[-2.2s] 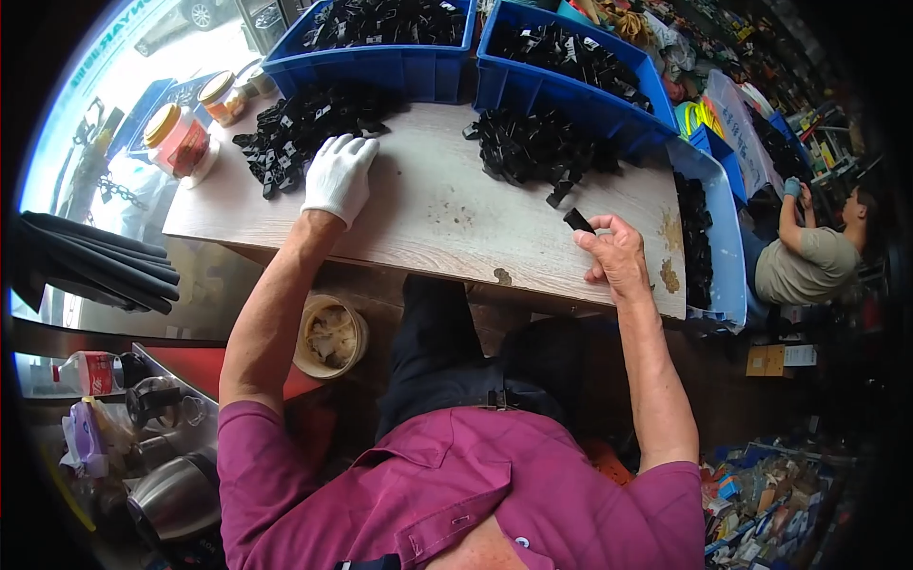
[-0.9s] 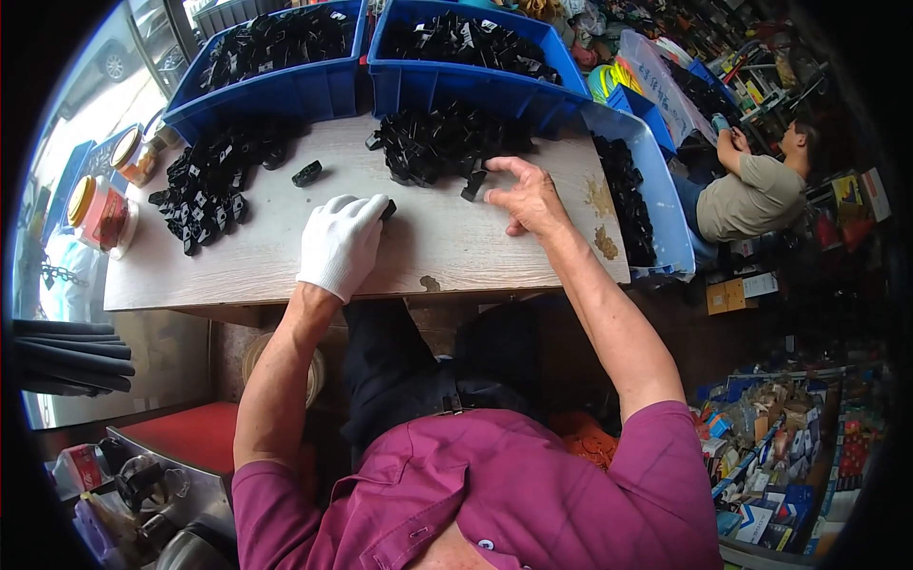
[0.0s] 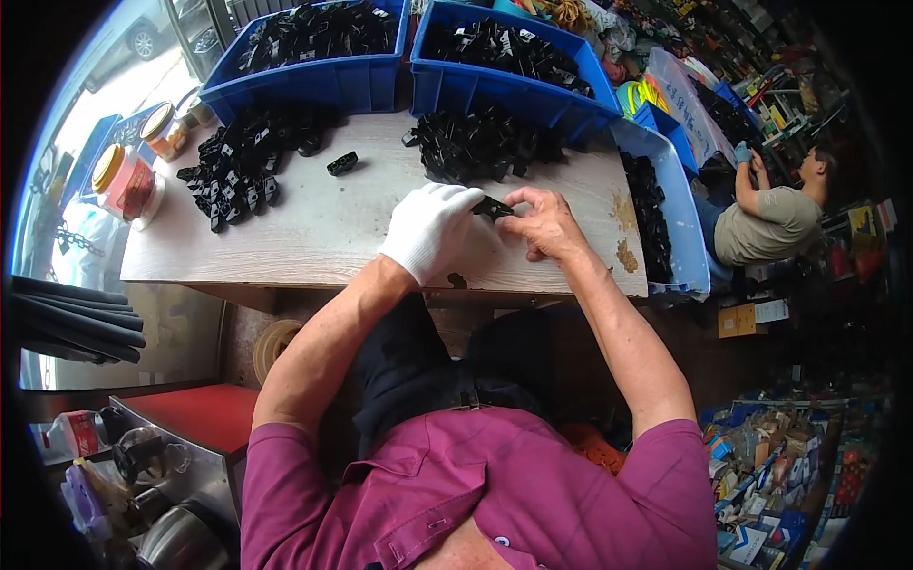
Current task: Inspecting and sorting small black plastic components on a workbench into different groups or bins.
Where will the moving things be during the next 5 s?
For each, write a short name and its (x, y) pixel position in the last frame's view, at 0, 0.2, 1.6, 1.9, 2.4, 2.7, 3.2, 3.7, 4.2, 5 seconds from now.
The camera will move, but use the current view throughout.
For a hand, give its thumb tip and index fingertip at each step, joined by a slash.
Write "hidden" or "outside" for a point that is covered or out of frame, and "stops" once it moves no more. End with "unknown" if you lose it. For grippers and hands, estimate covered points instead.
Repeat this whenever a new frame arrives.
small black plastic clip: (342, 164) (342, 164) (383, 183) (410, 190) stops
black plastic clip shell: hidden hidden hidden hidden hidden (518, 171) (505, 197) (510, 200) (506, 221) (500, 214)
left hand: (462, 212)/(475, 193) (476, 214)/(491, 196) (365, 190)/(375, 178) (396, 199)/(405, 184) stops
right hand: (502, 222)/(505, 207) (506, 226)/(504, 209) (645, 194)/(645, 201) (554, 168)/(561, 138) (522, 161)/(526, 143) (529, 168)/(534, 159) (516, 194)/(523, 180) (513, 186)/(525, 197) (514, 207)/(527, 210) (511, 212)/(522, 227)

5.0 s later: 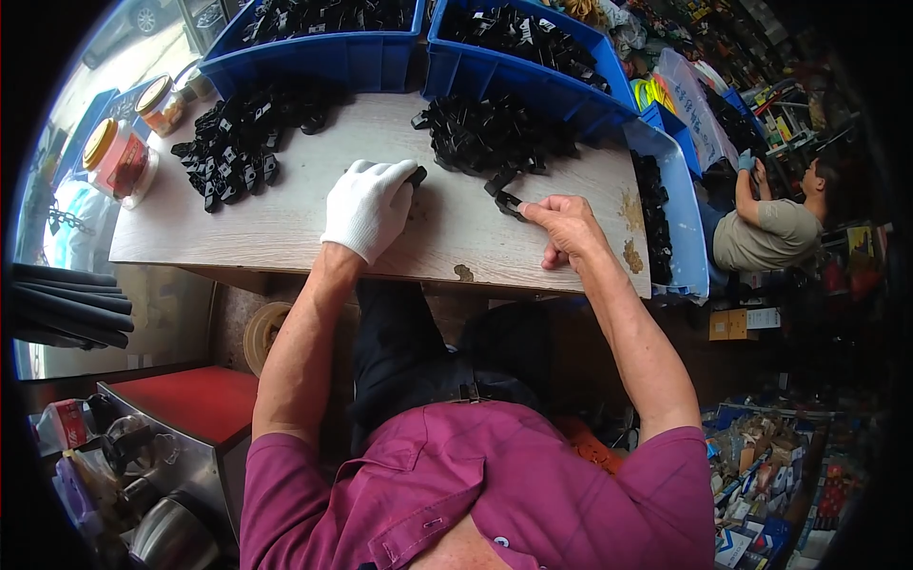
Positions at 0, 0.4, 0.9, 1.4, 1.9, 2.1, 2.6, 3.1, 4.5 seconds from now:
small black plastic clip: (417, 175) (415, 176) (480, 199) (505, 200) (486, 202) (486, 203) (482, 200) (478, 197) hidden
black plastic clip shell: (509, 205) (504, 206) (487, 205) (511, 202) (487, 201) (488, 204) (483, 200) (478, 197) hidden
left hand: (402, 184)/(412, 166) (400, 184)/(410, 164) (468, 208)/(474, 185) (479, 211)/(495, 195) (471, 202)/(484, 188) (470, 211)/(486, 190) (469, 233)/(484, 202) (270, 171)/(281, 153) (381, 188)/(389, 177)
right hand: (521, 204)/(531, 220) (510, 212)/(521, 221) (494, 214)/(499, 203) (498, 213)/(497, 196) (497, 214)/(494, 192) (491, 215)/(487, 194) (491, 220)/(488, 197) (488, 212)/(497, 204) (504, 188)/(513, 171)

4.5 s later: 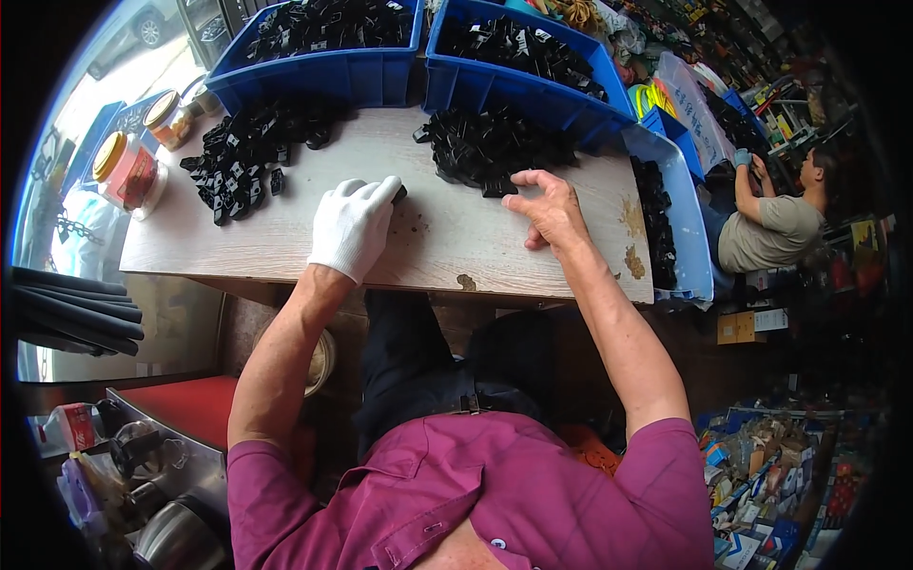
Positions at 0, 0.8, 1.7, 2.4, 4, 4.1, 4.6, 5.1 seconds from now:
black plastic clip shell: (498, 187) (497, 207) (509, 216) (528, 200) hidden hidden hidden hidden
small black plastic clip: (399, 194) (487, 206) (508, 214) (529, 200) hidden hidden hidden hidden
small black plastic clip: hidden hidden hidden (347, 188) (424, 200) (445, 203) (489, 214) (514, 217)
black plastic clip shell: hidden hidden hidden hidden (519, 200) (524, 198) (503, 216) (516, 218)
left hand: (385, 201)/(392, 190) (472, 209)/(486, 191) (479, 231)/(497, 206) (333, 190)/(346, 175) (406, 204)/(414, 189) (427, 210)/(437, 189) (472, 211)/(480, 198) (487, 232)/(499, 212)
right hand: (505, 199)/(514, 181) (503, 223)/(502, 205) (507, 229)/(505, 212) (530, 211)/(536, 206) (518, 208)/(525, 194) (518, 208)/(529, 191) (501, 229)/(501, 214) (511, 229)/(507, 211)

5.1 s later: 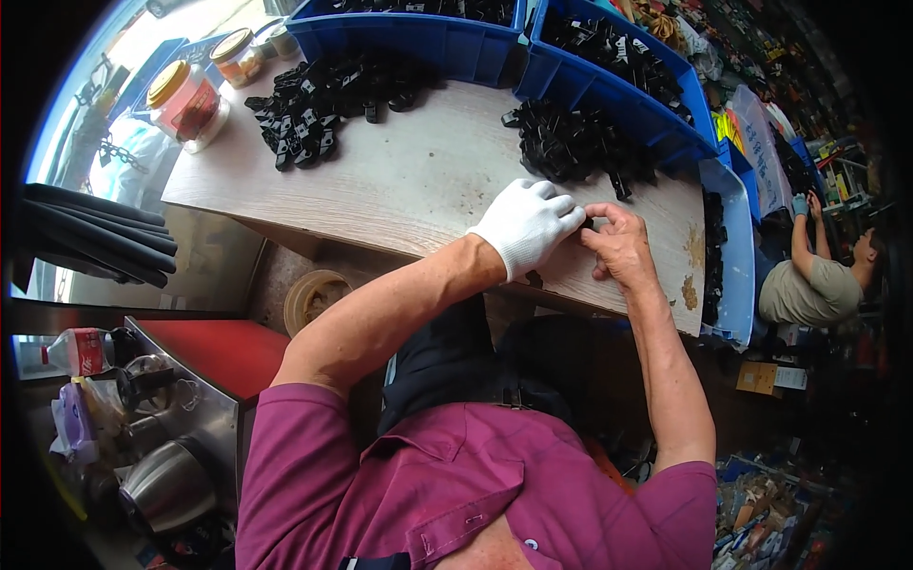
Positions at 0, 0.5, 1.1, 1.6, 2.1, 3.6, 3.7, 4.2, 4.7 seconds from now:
small black plastic clip: hidden hidden (428, 113) (469, 162) (530, 188) (571, 213) (573, 214) (561, 207) (574, 204)
left hand: (559, 231)/(575, 214) (414, 101)/(410, 89) (423, 105)/(410, 109) (450, 169)/(459, 162) (522, 197)/(529, 180) (549, 216)/(569, 203) (547, 223)/(567, 208) (451, 117)/(455, 102) (413, 98)/(411, 96)
right hand: (582, 234)/(580, 215) (575, 225)/(583, 217) (598, 222)/(603, 218) (697, 222)/(696, 227) (611, 183)/(614, 191) (562, 222)/(562, 207) (563, 223)/(563, 208) (558, 222)/(566, 213) (575, 215)/(579, 212)

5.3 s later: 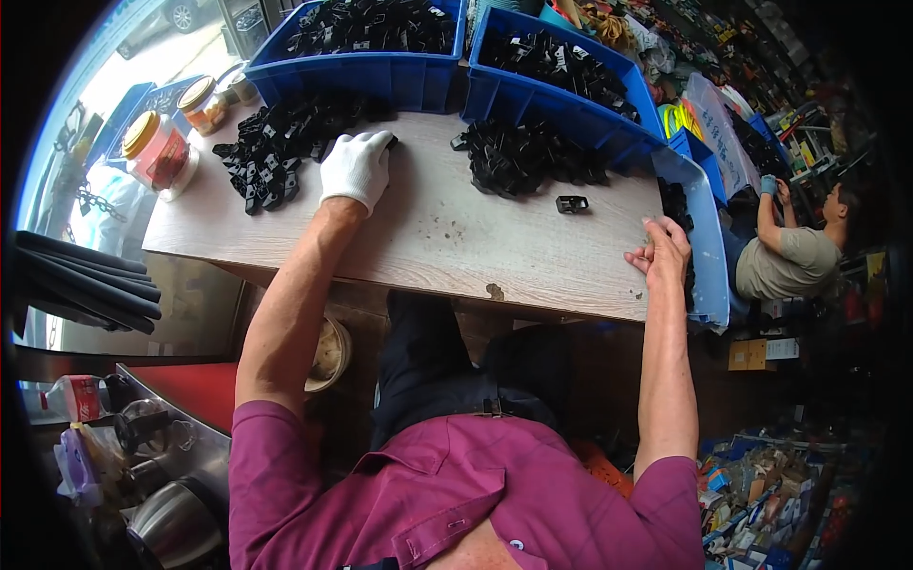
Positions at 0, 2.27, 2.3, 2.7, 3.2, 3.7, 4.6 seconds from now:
black plastic clip shell: (572, 204) (537, 223) (540, 223) (550, 220) (571, 212) hidden hidden
small black plastic clip: (392, 141) (537, 223) (540, 223) (550, 220) (570, 213) hidden hidden
left hand: (385, 149)/(390, 137) (377, 112)/(372, 92) (371, 114)/(370, 94) (378, 123)/(388, 110) (402, 163)/(417, 150) (424, 196)/(430, 187) (437, 205)/(445, 196)
right hand: (644, 220)/(654, 216) (544, 241)/(552, 233) (544, 239)/(552, 232) (550, 233)/(558, 231) (570, 223)/(575, 223) (663, 213)/(664, 218) (592, 186)/(602, 180)

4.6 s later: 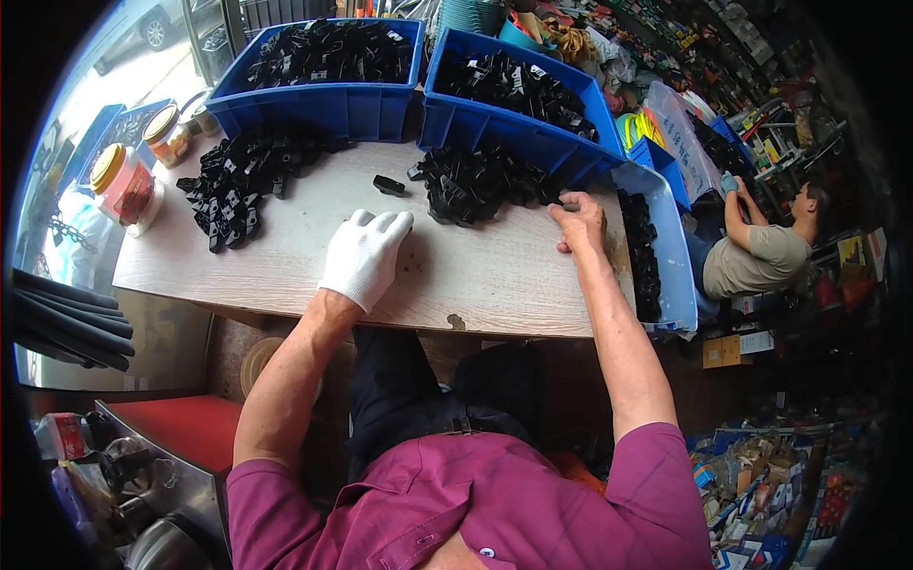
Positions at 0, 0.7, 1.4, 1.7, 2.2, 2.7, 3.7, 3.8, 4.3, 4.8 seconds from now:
small black plastic clip: (389, 185) (389, 185) (389, 185) (389, 185) (389, 185) (389, 185) (374, 176) (378, 176) (384, 187) hidden
black plastic clip shell: (568, 204) (498, 230) (478, 249) (476, 243) (458, 244) (464, 247) (492, 245) (514, 246) hidden hidden
left hand: (394, 236)/(402, 227) (475, 227)/(477, 205) (463, 251)/(477, 236) (460, 249)/(475, 236) (443, 250)/(454, 233) (444, 255)/(457, 242) (396, 196)/(387, 193) (390, 200)/(380, 199) (380, 204)/(381, 194) (388, 188)/(389, 178)
right hand: (549, 204)/(560, 197) (503, 238)/(499, 238) (483, 258)/(482, 239) (480, 259)/(477, 234) (474, 264)/(469, 233) (468, 262)/(463, 240) (501, 255)/(508, 252) (524, 254)/(529, 253) (625, 237)/(628, 241) (553, 204)/(564, 207)

